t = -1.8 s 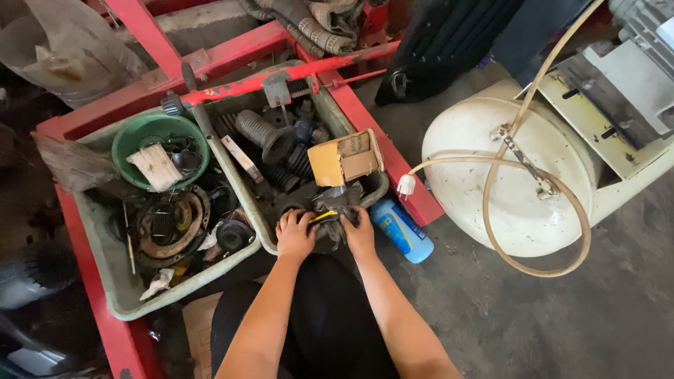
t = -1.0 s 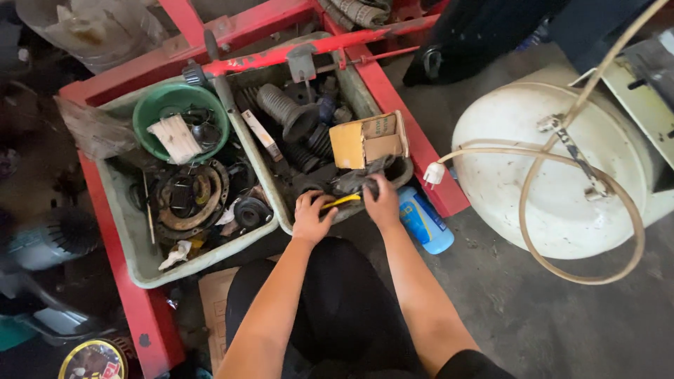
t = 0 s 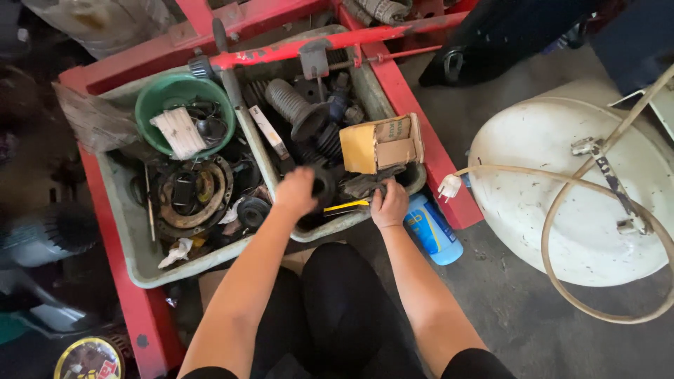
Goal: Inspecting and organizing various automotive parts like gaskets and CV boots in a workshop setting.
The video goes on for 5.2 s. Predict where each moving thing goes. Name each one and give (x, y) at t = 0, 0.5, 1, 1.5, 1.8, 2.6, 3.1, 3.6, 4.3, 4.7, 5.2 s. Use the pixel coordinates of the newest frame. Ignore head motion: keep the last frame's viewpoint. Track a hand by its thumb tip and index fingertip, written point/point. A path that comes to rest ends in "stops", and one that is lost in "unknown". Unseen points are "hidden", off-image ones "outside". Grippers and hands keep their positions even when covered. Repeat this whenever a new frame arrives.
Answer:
ribbed rubber boot with wide flange: (318, 189) (271, 209) (235, 265) (183, 270) (215, 267) (168, 260) (155, 246) (177, 241) (182, 262) (173, 264) (168, 256)
dirty gray rag: (371, 184) (401, 176) (254, 261) (301, 268) (264, 273) (276, 274) (263, 210) (229, 266) (259, 245) (295, 237) (221, 277)
left hand: (313, 200)/(308, 176) (259, 217)/(253, 206) (241, 274)/(224, 264) (178, 288)/(174, 278) (223, 279)/(202, 274) (171, 276)/(151, 265) (143, 268)/(142, 249) (206, 259)/(161, 251) (183, 277)/(171, 268) (177, 282)/(152, 266) (206, 288)/(164, 276)
right hand: (377, 188)/(383, 182) (406, 178)/(411, 168) (262, 289)/(244, 277) (301, 271)/(296, 259) (266, 298)/(249, 293) (278, 285)/(267, 281) (271, 257)/(250, 246) (231, 287)/(197, 298) (264, 276)/(252, 271) (308, 226)/(303, 213) (253, 303)/(214, 310)

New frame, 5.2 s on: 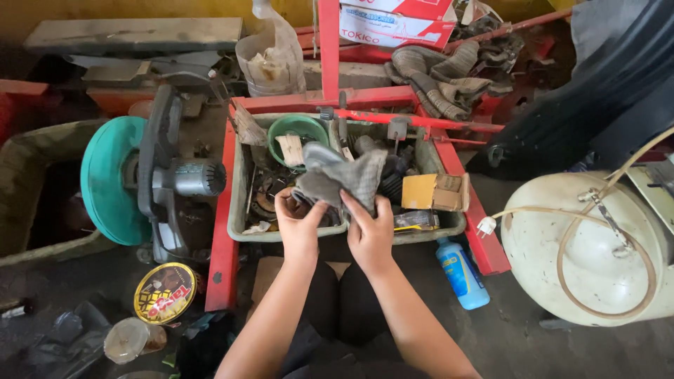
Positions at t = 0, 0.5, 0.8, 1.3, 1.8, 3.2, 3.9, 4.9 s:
ribbed rubber boot with wide flange: (318, 168) (326, 177) (333, 181) (331, 173) (334, 172) (349, 187) (375, 201) (380, 215)
dirty gray rag: (350, 179) (370, 222) (382, 180) (370, 187) (383, 173) (436, 198) (403, 181) (395, 184)
left hand: (322, 201)/(298, 189) (319, 187)/(304, 184) (330, 194)/(311, 190) (328, 189)/(307, 184) (333, 195)/(308, 180) (357, 203)/(333, 164) (377, 217)/(369, 181) (381, 238)/(371, 188)
right hand: (354, 210)/(343, 192) (380, 218)/(380, 209) (364, 205)/(362, 188) (354, 214)/(347, 198) (392, 189)/(395, 170) (446, 201)/(458, 188) (399, 195)/(411, 176) (412, 206)/(398, 198)

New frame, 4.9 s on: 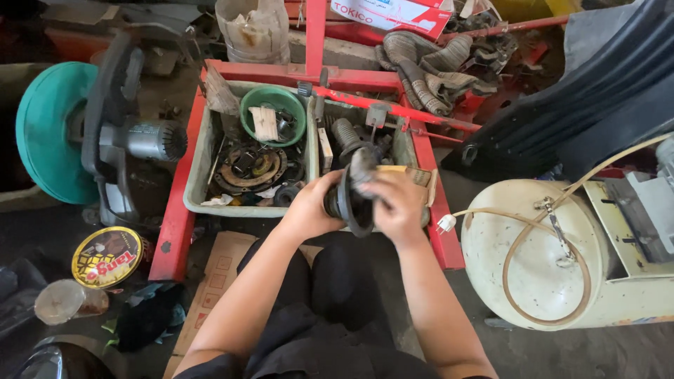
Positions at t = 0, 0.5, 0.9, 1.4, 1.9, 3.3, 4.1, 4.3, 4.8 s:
ribbed rubber boot with wide flange: (348, 200) (338, 193) (344, 190) (335, 194) (319, 182) (307, 173) (306, 167) (310, 168) (289, 148)
dirty gray rag: (364, 171) (363, 201) (372, 213) (351, 153) (331, 166) (333, 154) (327, 199) (331, 191) (316, 180)
left hand: (345, 223)/(342, 171) (334, 211)/(336, 166) (323, 208)/(345, 168) (314, 201)/(327, 173) (304, 181)/(308, 154) (306, 162)/(301, 159) (290, 157)/(306, 160) (301, 161)/(305, 159) (298, 156)/(262, 136)
right hand: (379, 195)/(365, 184) (372, 212)/(362, 189) (370, 197)/(366, 185) (365, 177)/(362, 157) (343, 203)/(328, 185) (339, 179)/(332, 172) (327, 184)/(330, 171) (332, 168)/(321, 165) (326, 168)/(321, 164)

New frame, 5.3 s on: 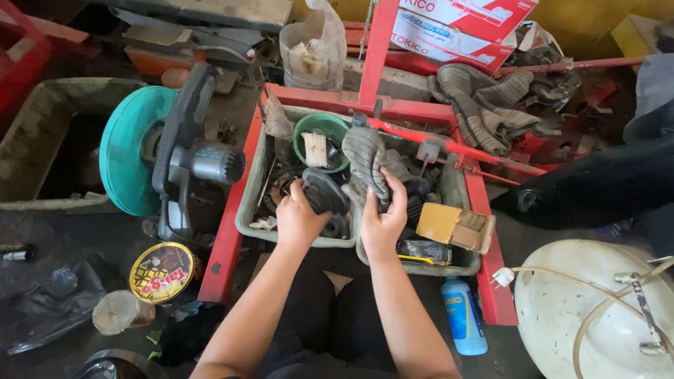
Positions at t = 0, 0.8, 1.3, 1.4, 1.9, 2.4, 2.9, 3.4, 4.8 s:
ribbed rubber boot with wide flange: (322, 193) (316, 200) (301, 202) (301, 206) (292, 211) (290, 237) (320, 142) (332, 128) (327, 185)
dirty gray rag: (365, 160) (352, 215) (364, 228) (366, 232) (366, 259) (366, 228) (366, 197) (372, 134) (355, 210)
left hand: (329, 214)/(300, 179) (312, 195)/(305, 194) (310, 212)/(279, 194) (310, 217)/(282, 196) (299, 221)/(271, 201) (300, 249)/(271, 223) (330, 153)/(293, 137) (340, 134)/(305, 122) (326, 188)/(296, 170)
right hand: (369, 188)/(382, 174) (355, 241)/(348, 228) (371, 239)/(375, 227) (365, 244)/(372, 232) (363, 268)/(375, 262) (369, 267)/(378, 264) (367, 197)/(375, 198) (379, 140)/(388, 139) (376, 200)/(370, 193)

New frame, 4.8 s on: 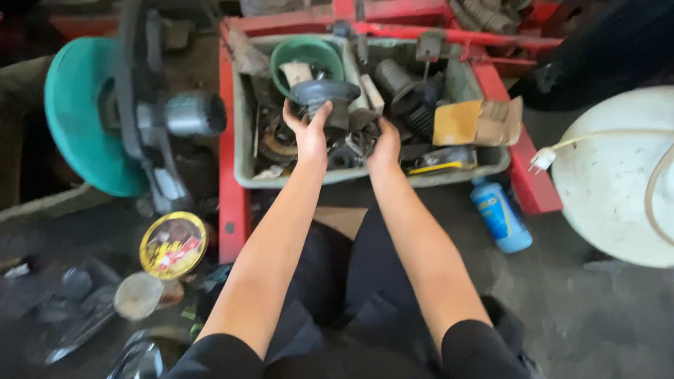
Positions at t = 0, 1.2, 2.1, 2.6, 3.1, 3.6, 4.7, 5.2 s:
ribbed rubber boot with wide flange: (326, 103) (293, 79) (301, 26) (298, 33) (307, 40) (332, 43) (332, 83) (339, 105)
dirty gray rag: (362, 135) (355, 107) (358, 66) (372, 54) (384, 63) (392, 70) (382, 102) (376, 120)
left hand: (326, 104)/(287, 98) (291, 84)/(255, 77) (291, 28)/(255, 28) (289, 43)/(248, 34) (303, 45)/(260, 34) (329, 50)/(271, 40) (338, 86)/(283, 70) (341, 112)/(298, 93)
right hand: (383, 116)/(375, 111) (380, 91)/(362, 78) (386, 46)/(363, 23) (399, 29)/(400, 20) (408, 32)/(408, 21) (418, 25)/(412, 15) (394, 82)/(393, 73) (386, 110)/(389, 100)

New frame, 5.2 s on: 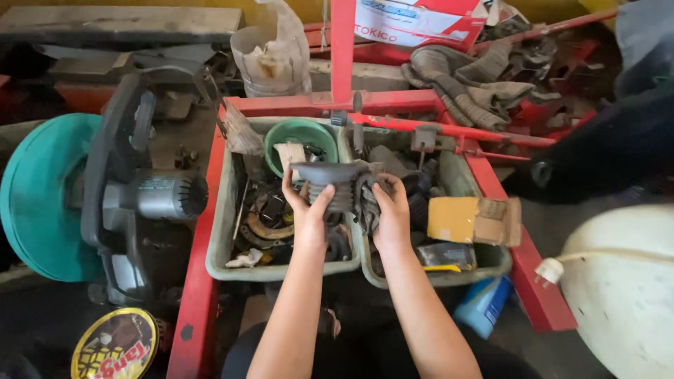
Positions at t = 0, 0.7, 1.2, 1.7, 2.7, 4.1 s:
dirty gray rag: (366, 198) (374, 159) (335, 169) (350, 178) (348, 170) (363, 165)
left hand: (331, 191)/(290, 169) (328, 194)/(290, 171) (337, 203)/(289, 169) (337, 200)/(289, 167) (335, 208)/(312, 164) (340, 208)/(299, 163)
right hand: (376, 190)/(379, 180) (378, 168)/(385, 156) (350, 179)/(347, 167) (361, 191)/(358, 182) (354, 177)/(355, 168) (367, 179)/(365, 166)

